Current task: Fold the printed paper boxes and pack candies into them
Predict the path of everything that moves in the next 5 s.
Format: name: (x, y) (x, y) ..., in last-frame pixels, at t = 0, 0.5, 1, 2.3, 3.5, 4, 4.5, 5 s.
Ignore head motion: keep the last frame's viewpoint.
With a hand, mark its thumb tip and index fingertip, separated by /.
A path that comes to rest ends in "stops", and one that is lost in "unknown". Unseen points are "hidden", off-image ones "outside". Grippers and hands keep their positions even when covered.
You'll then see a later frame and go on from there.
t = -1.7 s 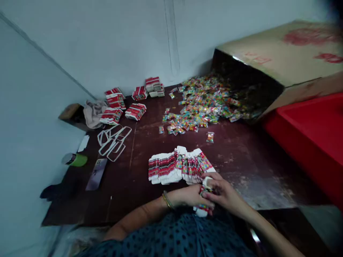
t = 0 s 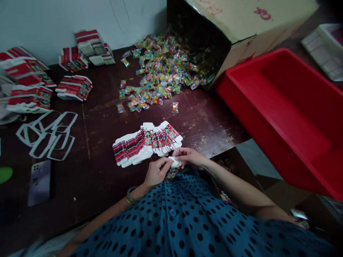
printed red paper box: (173, 168) (169, 170) (164, 170) (171, 148) (174, 155) hidden hidden hidden
printed red paper box: hidden hidden hidden hidden hidden (172, 135) (168, 154) (171, 156)
clear packet of colorful candy: (175, 108) (175, 108) (175, 108) (173, 140) hidden hidden hidden hidden
left hand: (172, 163)/(173, 163) (170, 167)/(171, 155) (165, 171)/(167, 154) (177, 154)/(175, 147) (178, 152)/(182, 146) (166, 149)/(170, 148) (177, 154)/(176, 150) (174, 152)/(171, 149)
right hand: (177, 161)/(175, 158) (169, 168)/(166, 164) (166, 169)/(160, 166) (175, 144)/(173, 142) (182, 149)/(177, 145) (178, 139)/(173, 135) (171, 151)/(168, 147) (176, 150)/(176, 147)

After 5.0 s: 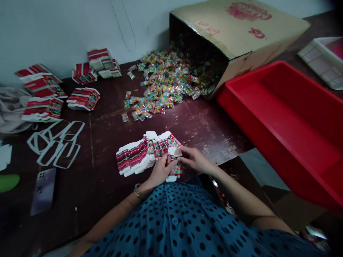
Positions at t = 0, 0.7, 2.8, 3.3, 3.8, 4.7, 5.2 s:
printed red paper box: (173, 166) (175, 177) hidden hidden (184, 186) (164, 166) (170, 159)
left hand: (177, 162)/(174, 158) (174, 173)/(177, 169) unknown
right hand: (178, 160)/(178, 157) (179, 171)/(175, 169) unknown

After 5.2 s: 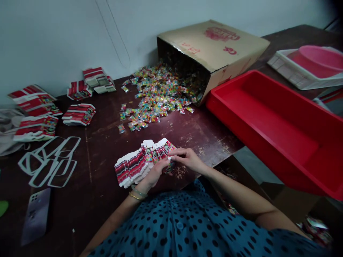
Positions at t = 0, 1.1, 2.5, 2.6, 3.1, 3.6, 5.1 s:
printed red paper box: hidden hidden (173, 151) (171, 151) (168, 168) (171, 170) (162, 185)
left hand: (171, 162)/(176, 158) (171, 159)/(176, 160) (169, 163)/(172, 161) (167, 164)/(170, 164) (176, 166)/(177, 165) (174, 166)/(171, 163) (158, 190)/(164, 185)
right hand: (172, 158)/(168, 156) (175, 162)/(171, 160) (185, 163)/(178, 149) (177, 157)/(172, 151) (170, 163)/(166, 158) (174, 165)/(173, 158) (188, 111)/(186, 107)

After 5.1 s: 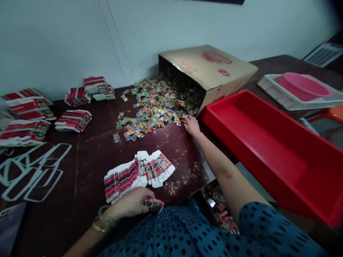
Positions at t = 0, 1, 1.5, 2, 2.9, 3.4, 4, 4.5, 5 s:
printed red paper box: (153, 205) (168, 177) (169, 177) (166, 175) hidden hidden hidden hidden hidden
printed red paper box: hidden hidden hidden hidden (164, 163) (167, 185) (168, 186) (170, 200) (168, 203)
left hand: (149, 210)/(156, 204) (172, 174)/(173, 169) (168, 171)/(174, 172) (171, 180)/(174, 172) (166, 188)/(169, 192) (174, 184)/(173, 183) (169, 182)/(162, 172) (169, 192)/(169, 188) unknown
right hand: (184, 125)/(183, 121) (171, 169)/(167, 171) (174, 172)/(170, 169) (171, 172)/(167, 168) (173, 169)/(169, 169) (167, 178)/(167, 175) (174, 179)/(173, 175) (175, 192)/(171, 190) (168, 191)/(165, 189)

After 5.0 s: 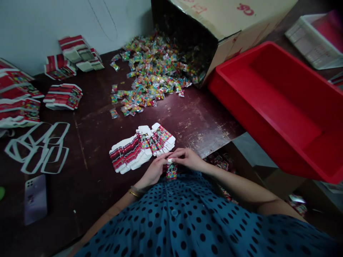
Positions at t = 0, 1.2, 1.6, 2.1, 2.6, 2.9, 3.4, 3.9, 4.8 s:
printed red paper box: (171, 170) (156, 148) (167, 144) (166, 148) (166, 147) (170, 151) (170, 152) hidden hidden
printed red paper box: hidden hidden hidden hidden hidden hidden hidden (165, 137) (161, 153)
clear packet of colorful candy: hidden (167, 111) (171, 132) hidden hidden hidden hidden hidden hidden
right hand: (171, 160)/(167, 159) (173, 111)/(171, 111) (175, 132)/(170, 127) (170, 142)/(168, 140) (169, 142)/(165, 139) (174, 147)/(169, 144) (177, 148)/(170, 144) (171, 144)/(163, 135) (165, 153)/(160, 147)

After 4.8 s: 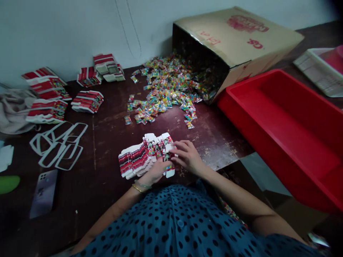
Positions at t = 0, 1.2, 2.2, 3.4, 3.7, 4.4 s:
printed red paper box: (169, 163) (179, 183) (167, 180) (177, 164) (176, 162) (175, 157)
left hand: (175, 161)/(176, 160) (180, 180)/(182, 176) (165, 181)/(172, 168) (180, 159)/(181, 155) (174, 152)/(180, 155) (178, 155)/(183, 152)
right hand: (173, 163)/(169, 157) (183, 174)/(181, 174) (185, 139)/(183, 135) (183, 155)/(178, 153) (184, 156)/(180, 153) (184, 155)/(177, 151)

